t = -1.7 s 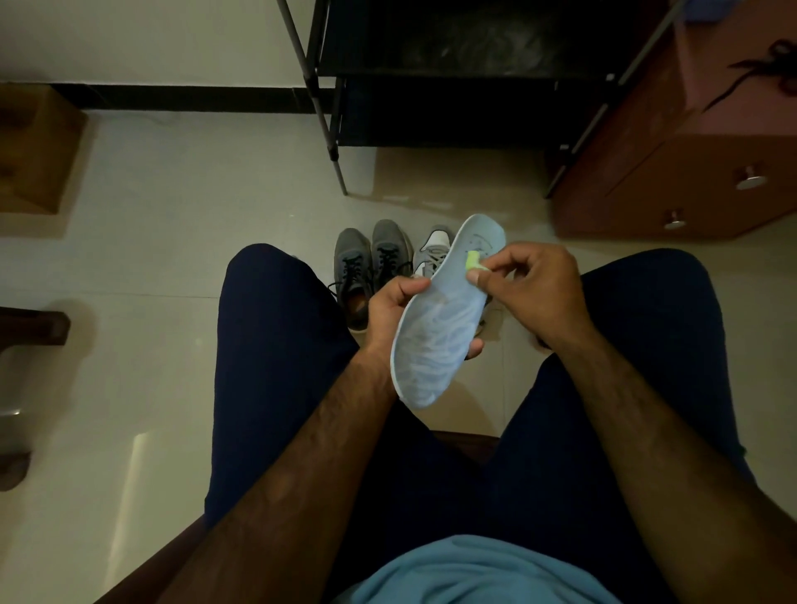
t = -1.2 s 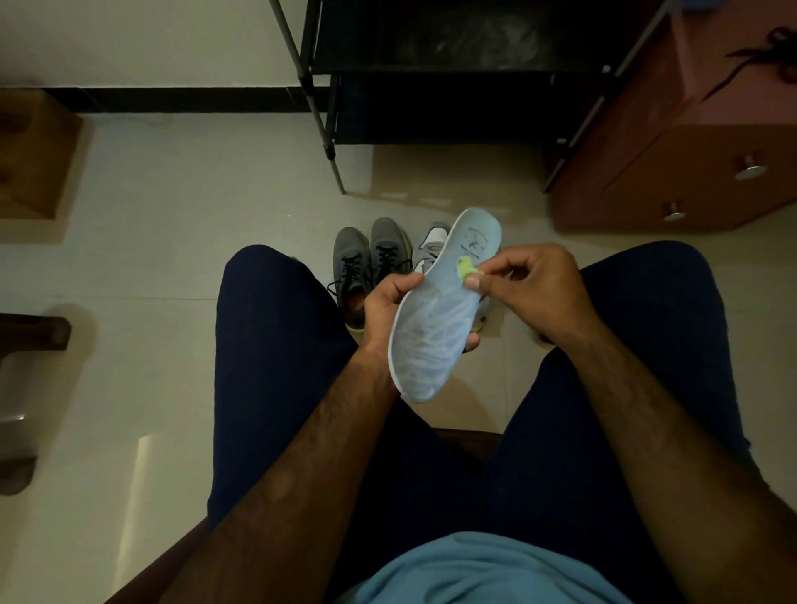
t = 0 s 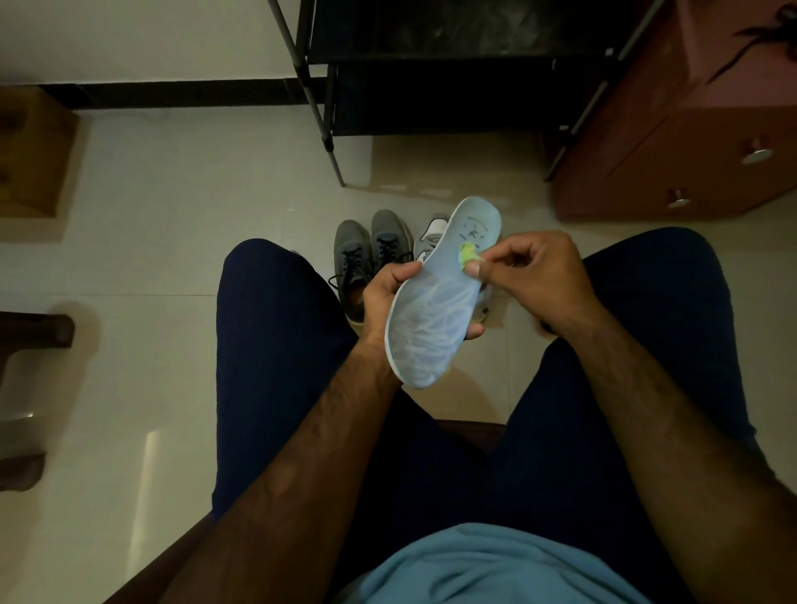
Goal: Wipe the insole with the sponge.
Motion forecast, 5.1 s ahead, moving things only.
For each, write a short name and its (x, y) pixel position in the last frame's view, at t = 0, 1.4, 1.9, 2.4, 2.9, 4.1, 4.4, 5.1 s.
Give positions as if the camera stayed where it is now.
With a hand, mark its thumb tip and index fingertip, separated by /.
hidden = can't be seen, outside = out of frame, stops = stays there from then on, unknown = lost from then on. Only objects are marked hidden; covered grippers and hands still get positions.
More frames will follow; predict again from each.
small green sponge: (470, 255) (457, 269) (474, 245) (454, 276) (454, 254) (455, 248) stops
right hand: (468, 267)/(477, 262) (461, 280)/(464, 273) (474, 254)/(478, 252) (457, 287)/(462, 280) (454, 264)/(459, 258) (456, 254)/(459, 252) (457, 253)/(459, 250) (455, 252)/(456, 246)

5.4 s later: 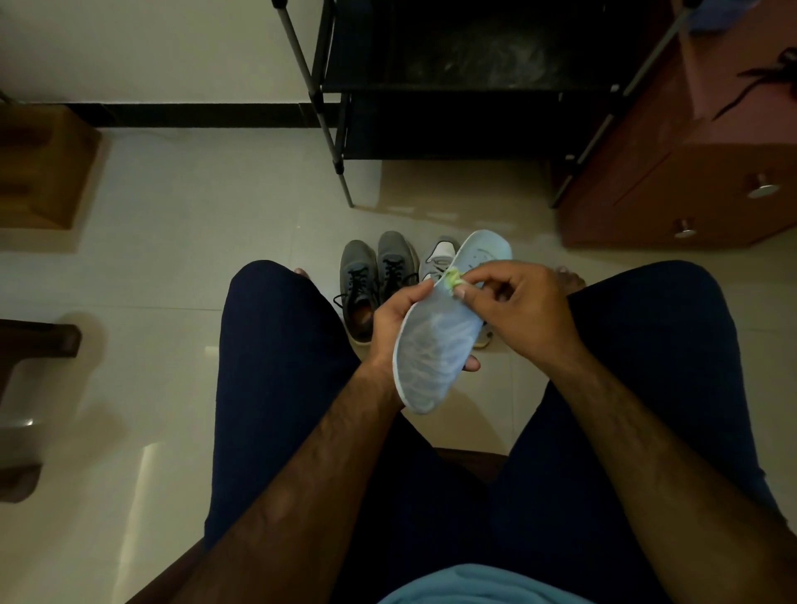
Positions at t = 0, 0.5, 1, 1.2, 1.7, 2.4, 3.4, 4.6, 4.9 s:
light blue insole: (447, 323) (435, 323) (439, 258) (441, 264) (462, 272) (462, 292) stops
small green sponge: (452, 280) (466, 301) (459, 289) (455, 293) (443, 284) (460, 283) (475, 280) (476, 281) (468, 284)
left hand: (442, 285)/(477, 303) (424, 278)/(460, 295) (450, 312)/(448, 260) (462, 332)/(454, 264) (472, 347)/(470, 267) (473, 355)/(474, 272) (474, 357)/(477, 279) (470, 358)/(476, 278) (465, 357)/(475, 278)
right hand: (457, 287)/(457, 281) (469, 306)/(477, 303) (458, 299)/(467, 296) (457, 306)/(465, 293) (451, 288)/(447, 278) (465, 284)/(459, 276) (480, 280)/(474, 271) (482, 279)/(476, 271) (474, 283)/(468, 275)

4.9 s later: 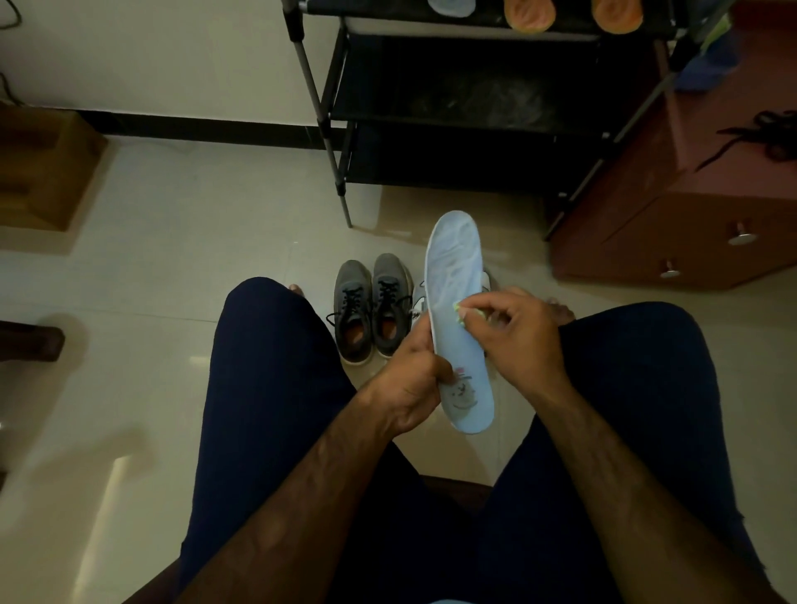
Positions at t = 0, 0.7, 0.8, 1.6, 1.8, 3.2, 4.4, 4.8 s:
light blue insole: (455, 321) (458, 322) (456, 325) (458, 321) (451, 316) (447, 354) (457, 361) (453, 361)
small green sponge: (461, 313) (477, 305) (463, 316) (472, 307) (451, 330) (483, 321) (501, 307) (496, 304)
left hand: (455, 385)/(468, 306) (461, 385)/(468, 307) (462, 386)/(469, 308) (458, 383)/(469, 308) (456, 380)/(467, 309) (464, 370)/(474, 321) (468, 376)/(479, 327) (468, 376)/(479, 326)
right hand: (467, 312)/(462, 304) (481, 302)/(476, 295) (467, 314)/(462, 306) (475, 305)/(472, 298) (455, 330)/(450, 321) (471, 320)/(466, 313) (493, 304)/(488, 299) (489, 302)/(484, 297)

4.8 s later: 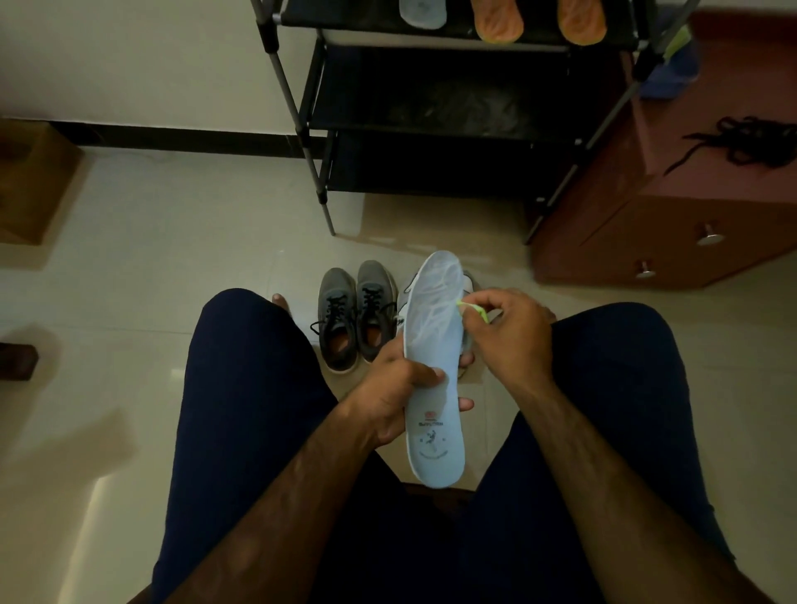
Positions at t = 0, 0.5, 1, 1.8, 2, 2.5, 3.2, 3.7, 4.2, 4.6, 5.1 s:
light blue insole: (433, 366) (429, 360) (428, 360) (427, 345) (429, 342) (432, 348) (437, 355) (442, 363) (446, 361) (442, 360) (438, 356)
small green sponge: (474, 309) (464, 317) (458, 318) (431, 325) (421, 332) (415, 339) (416, 333) (424, 330) (449, 316) (450, 317) (430, 331)
left hand: (448, 381)/(458, 331) (446, 374)/(456, 325) (445, 373)/(453, 324) (429, 366)/(438, 309) (431, 378)/(451, 313) (436, 385)/(453, 306) (443, 392)/(450, 304) (447, 397)/(459, 310) (448, 396)/(458, 308) (445, 395)/(455, 304) (444, 393)/(453, 303)
right hand: (467, 307)/(462, 302) (449, 313)/(448, 310) (447, 317)/(445, 312) (448, 343)/(429, 313) (428, 341)/(421, 322) (418, 345)/(411, 326) (416, 324)/(412, 313) (425, 318)/(423, 311) (450, 300)/(449, 298) (453, 303)/(453, 300) (431, 316)/(430, 311)

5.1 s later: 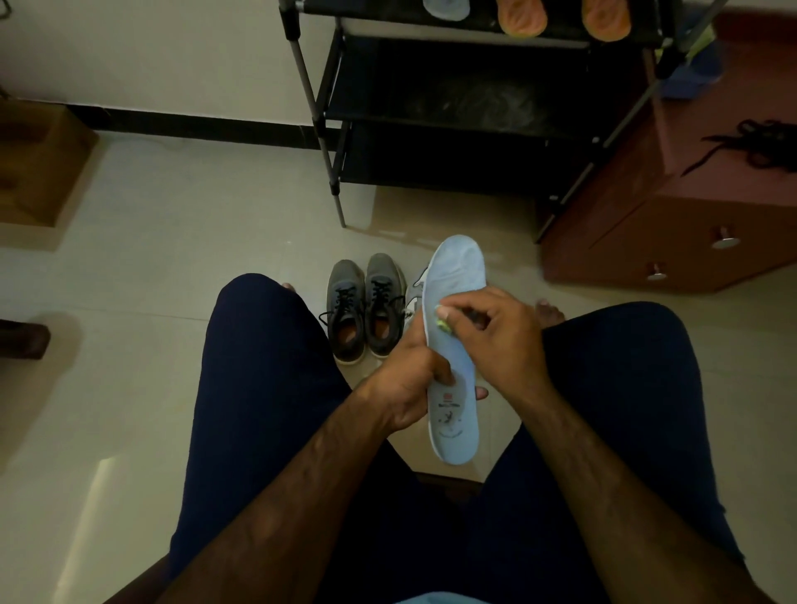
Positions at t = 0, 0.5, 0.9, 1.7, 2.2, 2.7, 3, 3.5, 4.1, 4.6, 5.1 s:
light blue insole: (451, 347) (451, 346) (452, 344) (452, 344) (452, 321) (434, 307) (448, 309) (456, 342) (463, 346) (473, 356) (472, 355)
small green sponge: (443, 323) (429, 330) (431, 334) (451, 315) (450, 320) (443, 318) (455, 314) (461, 336) (437, 345) (448, 342) (445, 343)
left hand: (455, 384)/(467, 296) (457, 383)/(476, 306) (456, 381)/(473, 305) (455, 380)/(467, 296) (445, 333)/(447, 287) (377, 275)/(436, 278) (398, 293)/(445, 288) (422, 320)/(467, 327) (422, 330)/(474, 336) (438, 338)/(484, 345) (443, 339)/(480, 341)
right hand: (445, 307)/(444, 303) (430, 314)/(429, 306) (431, 321)/(429, 311) (453, 303)/(451, 296) (446, 316)/(445, 303) (457, 318)/(443, 312) (468, 319)/(449, 315) (454, 341)/(452, 311) (445, 351)/(435, 339) (459, 347)/(443, 337) (452, 349)/(439, 337)

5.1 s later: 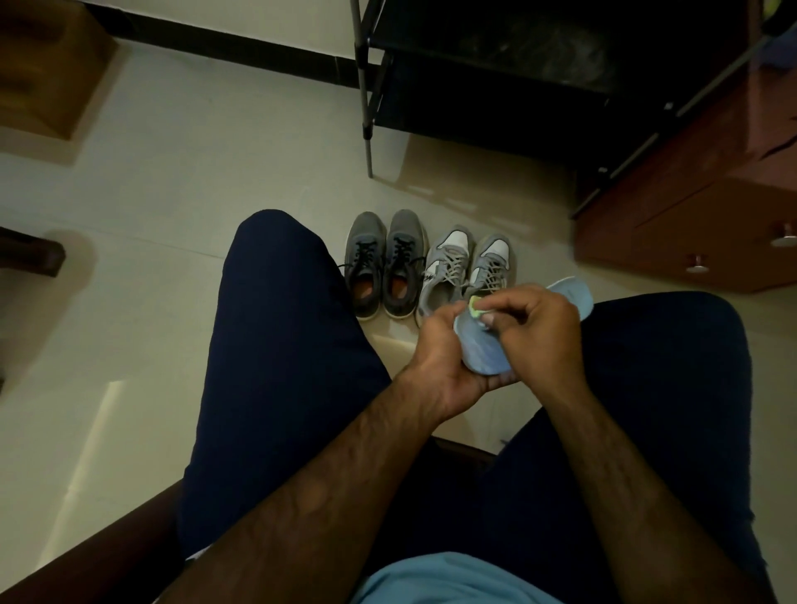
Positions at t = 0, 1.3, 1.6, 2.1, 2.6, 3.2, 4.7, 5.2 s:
light blue insole: (506, 325) (500, 323) (502, 324) (500, 321) (497, 319) (501, 303) (482, 270) (483, 265)
small green sponge: (477, 309) (449, 318) (452, 320) (448, 317) (448, 313) (491, 339) (459, 320) (459, 305)
left hand: (477, 305)/(517, 311) (464, 303)/(503, 306) (462, 302)/(501, 308) (464, 305)/(505, 307) (456, 299)/(501, 305) (459, 285)/(494, 303) (431, 271)/(469, 277) (432, 270)/(472, 275)
right hand: (483, 316)/(473, 302) (450, 330)/(449, 313) (454, 325)/(455, 311) (449, 327)/(452, 314) (445, 324)/(452, 312) (490, 346)/(481, 336) (464, 324)/(461, 312) (462, 311)/(463, 301)

